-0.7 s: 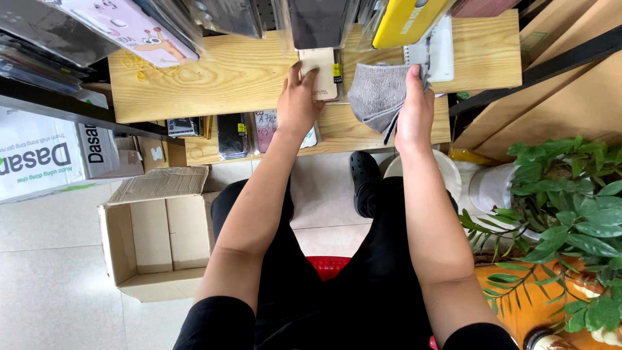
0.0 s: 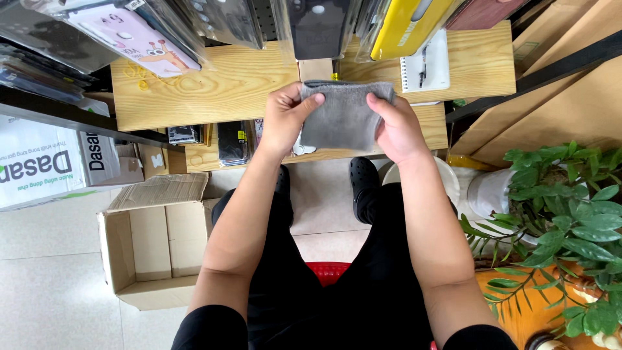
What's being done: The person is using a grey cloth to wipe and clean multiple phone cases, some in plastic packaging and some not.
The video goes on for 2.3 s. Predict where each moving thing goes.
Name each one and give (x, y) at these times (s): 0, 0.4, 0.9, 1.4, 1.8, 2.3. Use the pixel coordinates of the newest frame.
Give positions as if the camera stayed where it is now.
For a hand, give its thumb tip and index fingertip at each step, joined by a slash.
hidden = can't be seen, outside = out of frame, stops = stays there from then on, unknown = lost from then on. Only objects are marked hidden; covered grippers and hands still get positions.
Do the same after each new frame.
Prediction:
grey cloth: (344, 115) (337, 119) (341, 142) (344, 140) (378, 98) (377, 98)
left hand: (317, 100)/(315, 99) (316, 96)/(314, 97) (320, 122)/(316, 116) (321, 112)/(316, 105) (332, 152)/(315, 154) (300, 145)/(302, 156)
right hand: (367, 96)/(360, 94) (363, 89)/(356, 93) (387, 134)/(363, 139) (341, 129)/(340, 129) (391, 76)/(386, 78) (385, 76)/(382, 92)

